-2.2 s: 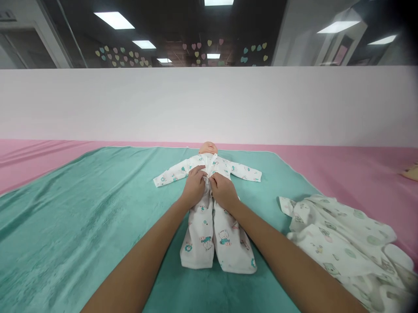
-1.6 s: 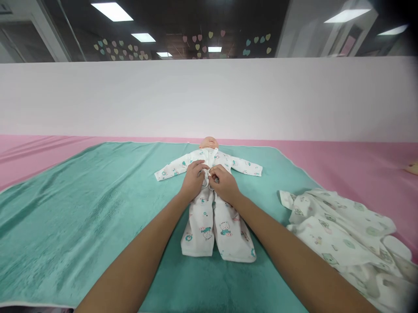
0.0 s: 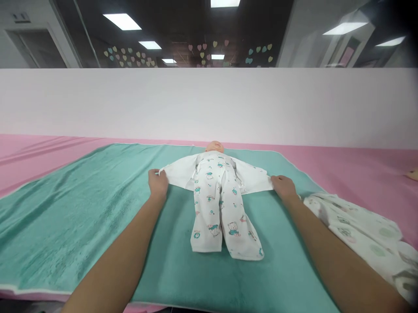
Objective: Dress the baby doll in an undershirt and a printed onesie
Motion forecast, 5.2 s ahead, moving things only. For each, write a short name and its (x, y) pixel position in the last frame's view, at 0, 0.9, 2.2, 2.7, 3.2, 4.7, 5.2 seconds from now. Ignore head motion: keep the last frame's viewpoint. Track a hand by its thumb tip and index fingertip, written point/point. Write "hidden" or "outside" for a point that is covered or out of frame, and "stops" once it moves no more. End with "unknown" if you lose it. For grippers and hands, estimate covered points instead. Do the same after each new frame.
baby doll with white cloth body: (215, 170) (215, 170) (215, 170) (215, 170) (215, 170) (224, 170) (223, 175)
white baby top with teal cartoon print: (215, 170) (214, 164) (215, 171) (216, 172) (216, 171) (207, 178) (206, 180)
left hand: (162, 170)/(160, 170) (193, 163)/(194, 158) (196, 176)/(195, 165) (195, 188)/(198, 173) (194, 183)/(194, 174) (177, 173)/(182, 169) (188, 170)/(185, 164)
right hand: (274, 180)/(275, 184) (197, 164)/(196, 163) unknown

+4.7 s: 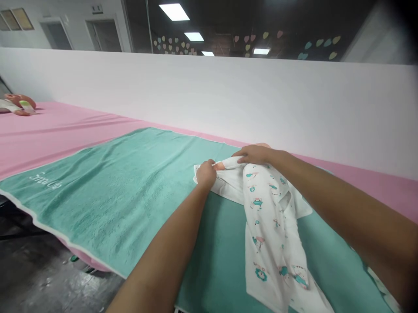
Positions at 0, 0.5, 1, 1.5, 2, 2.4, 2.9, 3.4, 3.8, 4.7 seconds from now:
baby doll with white cloth body: (263, 177) (260, 182) (255, 180) (255, 179) (241, 180) (237, 175) (235, 175) (243, 175) (245, 179) (245, 179)
white baby top with teal cartoon print: (240, 181) (239, 183) (252, 181) (277, 189) (278, 190) (275, 189) (271, 189) (275, 193) stops
white baby pants with teal cartoon print: (274, 230) (274, 230) (274, 230) (274, 230) (274, 230) (274, 230) (274, 230) (274, 230) (249, 229) (254, 248)
left hand: (210, 168)/(215, 165) (222, 168)/(220, 160) (218, 168)/(215, 165) (287, 177)/(281, 170) (272, 182)/(273, 171) (270, 170)/(273, 166) (272, 168)/(271, 160) (245, 163)/(238, 158) (238, 182)/(230, 166) (235, 203)/(228, 193)
right hand: (240, 161)/(234, 159) (237, 161)/(233, 156) (296, 185)/(294, 180) (312, 186)/(313, 195) (331, 185)/(325, 189) (331, 186)/(325, 190) (330, 187)/(324, 191) (297, 180)/(295, 176) (263, 184)/(263, 171) (274, 216)/(270, 208)

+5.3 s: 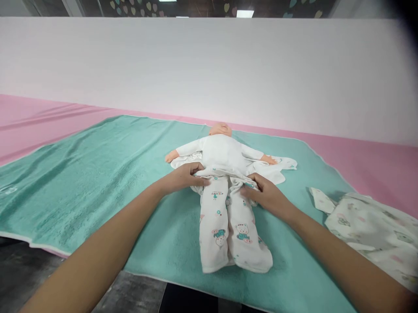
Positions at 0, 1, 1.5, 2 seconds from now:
white baby pants with teal cartoon print: (228, 220) (231, 225) (233, 230) (237, 239)
left hand: (210, 185)/(207, 179) (211, 201)/(213, 196) (214, 198)/(215, 193) (231, 286)/(227, 222)
right hand: (244, 191)/(243, 187) (246, 216)/(250, 216) (252, 221)/(248, 206) (248, 259)/(249, 238)

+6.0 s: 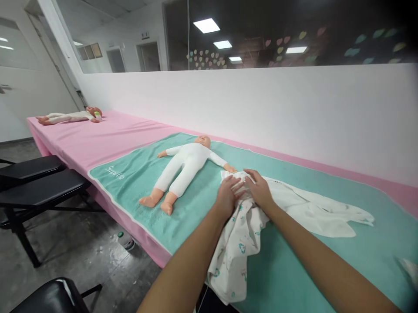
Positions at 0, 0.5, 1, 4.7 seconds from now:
white baby top with teal cartoon print: (302, 207) (289, 200) (242, 206) hidden
white baby pants with teal cartoon print: (238, 237) (243, 236) (241, 273) hidden
cream baby shirt with pale green print: (411, 271) (411, 271) (411, 271) (253, 251)
left hand: (236, 179)/(235, 176) (255, 193)/(250, 183) (267, 212)/(268, 204) outside/(298, 285)
right hand: (247, 176)/(245, 169) (324, 196)/(328, 202) (264, 236)/(268, 202) outside

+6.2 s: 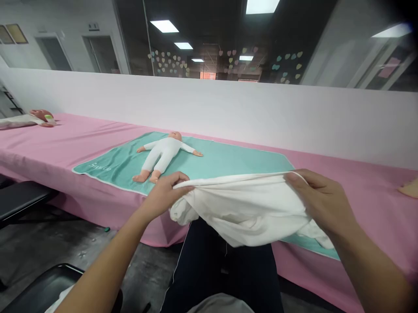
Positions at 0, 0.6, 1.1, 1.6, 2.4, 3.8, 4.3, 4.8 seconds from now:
cream baby shirt with pale green print: (242, 207) (226, 224) (233, 199) (272, 232) (253, 198) (229, 172) (229, 169) (224, 163)
left hand: (193, 186)/(190, 187) (173, 163)/(175, 160) (231, 147)/(232, 146) (255, 194)/(254, 179) (198, 172)/(204, 172) (208, 155)/(206, 158) (224, 167)/(225, 164) (204, 154)/(205, 152)
right hand: (285, 173)/(282, 183) (267, 226)/(280, 240) (251, 224)/(247, 220) unknown

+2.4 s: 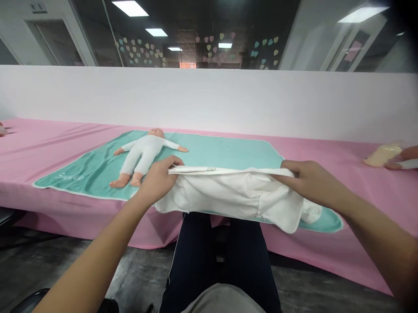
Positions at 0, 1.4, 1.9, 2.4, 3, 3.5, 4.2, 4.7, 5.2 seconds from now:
baby doll with white cloth body: (148, 146) (148, 146) (148, 146) (148, 146) (149, 147) (162, 137) (222, 163) (219, 162) (226, 163)
cream baby shirt with pale green print: (232, 193) (214, 166) (214, 162) (208, 157) (208, 157) (208, 157) (208, 157) (204, 169) (202, 167)
left hand: (177, 170)/(184, 169) (192, 151)/(190, 153) (210, 161)/(212, 158) (188, 150)/(189, 147) (141, 142)/(144, 151) (156, 137)/(162, 142) (217, 162)/(218, 163) (194, 156)/(192, 153) (187, 152)/(184, 154)
right hand: (272, 176)/(290, 184) (231, 150)/(234, 154) (221, 155)/(219, 152) (205, 163)/(203, 160) (157, 145)/(157, 145) (174, 135)/(168, 137) (232, 152)/(226, 158) (217, 149)/(221, 153) (195, 157)/(199, 157)

